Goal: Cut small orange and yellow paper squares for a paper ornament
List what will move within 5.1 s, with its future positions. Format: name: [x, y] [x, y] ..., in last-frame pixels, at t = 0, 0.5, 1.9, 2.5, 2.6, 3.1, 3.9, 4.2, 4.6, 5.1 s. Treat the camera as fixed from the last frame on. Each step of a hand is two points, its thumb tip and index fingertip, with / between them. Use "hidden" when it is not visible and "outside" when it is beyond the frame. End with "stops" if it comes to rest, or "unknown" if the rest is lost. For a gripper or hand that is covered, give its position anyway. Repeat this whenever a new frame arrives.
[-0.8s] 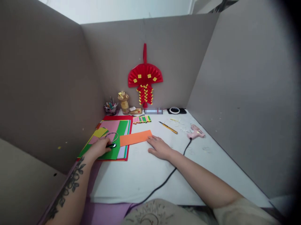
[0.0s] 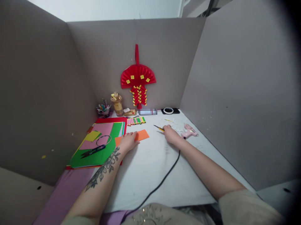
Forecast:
orange paper strip: [133, 137] [137, 137] [139, 137] [138, 137] [138, 137] [139, 137] [139, 137] [138, 138] [139, 136] [144, 134]
yellow utility knife: [162, 129] [163, 136] [165, 135] [164, 136] [164, 137] [164, 137] [164, 138] [163, 138] [163, 134] [163, 134]
left hand: [139, 142]/[137, 133] [144, 141]/[143, 134] [150, 145]/[151, 137] [151, 145]/[151, 138] unknown
right hand: [165, 131]/[163, 131] [168, 136]/[162, 135] [170, 135]/[165, 135] [167, 136]/[163, 136] [167, 136]/[162, 136] [165, 136]/[161, 136] [166, 137]/[161, 138] [166, 138]/[161, 137] [166, 134]/[161, 133] [166, 134]/[161, 134]

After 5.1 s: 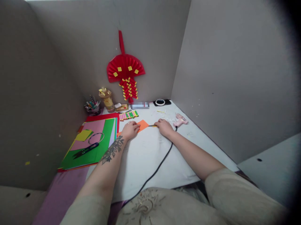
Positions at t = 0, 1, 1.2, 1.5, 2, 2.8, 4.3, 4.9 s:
yellow utility knife: [156, 126] [156, 126] [155, 127] [154, 128] [150, 130] [144, 134] [148, 132] [149, 132]
left hand: [139, 127]/[140, 125] [138, 128]/[140, 125] [138, 128]/[140, 125] [138, 128]/[140, 125] [138, 128]/[140, 125] [128, 133]/[130, 126] [132, 131]/[134, 127] [132, 131]/[134, 127]

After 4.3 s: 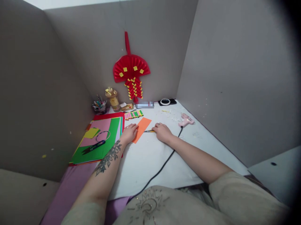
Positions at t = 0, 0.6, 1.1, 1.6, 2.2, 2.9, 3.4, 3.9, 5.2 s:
yellow utility knife: [153, 131] [153, 131] [153, 131] [150, 132] [150, 132] [150, 134] [144, 141] [152, 130] [97, 135]
left hand: [137, 130]/[139, 126] [137, 130]/[139, 126] [137, 130]/[138, 126] [137, 130]/[139, 126] [137, 130]/[139, 127] [137, 130]/[139, 127] [137, 130]/[139, 127] [139, 128]/[141, 126] [135, 136]/[131, 132]
right hand: [157, 131]/[152, 131] [157, 131]/[153, 131] [158, 131]/[153, 131] [154, 133]/[149, 132] [153, 131]/[149, 132] [153, 133]/[148, 134] [146, 140]/[143, 141] [151, 129]/[149, 127] [144, 144]/[141, 134]

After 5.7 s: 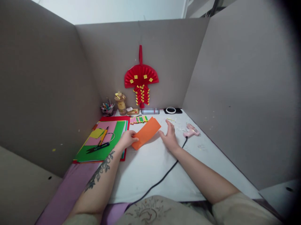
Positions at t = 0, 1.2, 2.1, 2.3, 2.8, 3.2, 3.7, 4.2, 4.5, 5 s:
orange paper strip: [146, 133] [147, 139] [145, 142] [146, 141] [146, 141] [149, 135] [147, 136] [147, 134] [146, 134] [138, 132]
left hand: [138, 140]/[137, 138] [135, 143]/[140, 141] [135, 140]/[136, 137] [135, 139]/[135, 136] [134, 139]/[133, 137] [134, 136]/[137, 133] [135, 137]/[136, 132] [136, 137]/[136, 135] [134, 133]/[132, 132] [139, 130]/[139, 128]
right hand: [159, 132]/[164, 121] [159, 138]/[156, 132] [161, 134]/[160, 136] [158, 139]/[160, 138] [158, 140]/[157, 134] [161, 134]/[160, 131] [161, 134]/[159, 129] [162, 132]/[160, 129] [162, 134]/[159, 132] [154, 139]/[154, 138]

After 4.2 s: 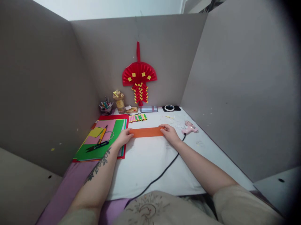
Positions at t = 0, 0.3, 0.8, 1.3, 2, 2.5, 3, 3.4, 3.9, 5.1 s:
orange paper strip: [146, 132] [145, 132] [137, 130] [140, 130] [139, 133] [140, 132] [142, 136] [142, 138] [141, 127] [143, 128]
left hand: [135, 135]/[135, 133] [133, 130]/[132, 130] [138, 128]/[138, 126] [143, 130]/[144, 127] [140, 129]/[143, 127] [141, 129]/[144, 127] [142, 128]/[142, 129] [144, 132]/[144, 133] [142, 120]/[144, 120] [136, 126]/[136, 128]
right hand: [161, 130]/[159, 127] [161, 131]/[158, 129] [153, 137]/[153, 136] [147, 143]/[145, 139] [147, 143]/[145, 143] [147, 140]/[147, 140] [150, 138]/[146, 138] [148, 139]/[146, 141] [149, 121]/[148, 118] [148, 116]/[149, 119]

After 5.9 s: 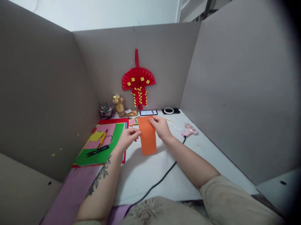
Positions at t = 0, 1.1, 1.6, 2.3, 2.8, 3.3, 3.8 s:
orange paper strip: [148, 135] [142, 140] stops
left hand: [141, 132]/[141, 134] [136, 129]/[133, 136] [137, 129]/[137, 133] [137, 128]/[136, 133] [137, 129]/[137, 133] [136, 128]/[135, 135] [136, 128]/[134, 135]
right hand: [150, 118]/[150, 123] [144, 124]/[145, 131] stops

